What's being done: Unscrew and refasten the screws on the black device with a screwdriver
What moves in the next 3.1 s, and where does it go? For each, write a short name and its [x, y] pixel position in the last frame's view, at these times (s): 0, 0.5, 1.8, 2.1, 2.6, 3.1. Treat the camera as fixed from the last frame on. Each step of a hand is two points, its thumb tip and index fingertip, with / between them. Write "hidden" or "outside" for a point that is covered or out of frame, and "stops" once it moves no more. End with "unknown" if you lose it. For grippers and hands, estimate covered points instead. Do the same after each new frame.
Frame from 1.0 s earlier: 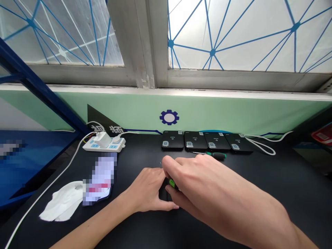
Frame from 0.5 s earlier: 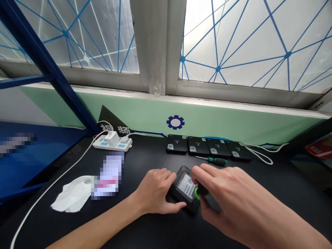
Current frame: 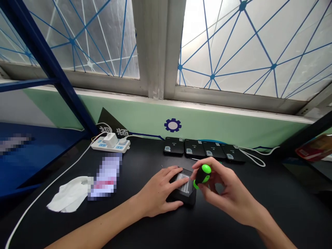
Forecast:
green and black screwdriver: [201, 176] [204, 166] [205, 168] [205, 170] [207, 166] [213, 164]
black device with white label: [183, 186] [181, 179] stops
left hand: [180, 204]/[189, 179] [176, 195]/[184, 172] [175, 196]/[186, 173] [176, 195]/[186, 173] [176, 195]/[186, 173] [180, 184]/[182, 182]
right hand: [200, 186]/[194, 171] [198, 173]/[202, 166] [204, 174]/[197, 160] [198, 177]/[206, 171] [205, 173]/[200, 160] [211, 169]/[208, 158]

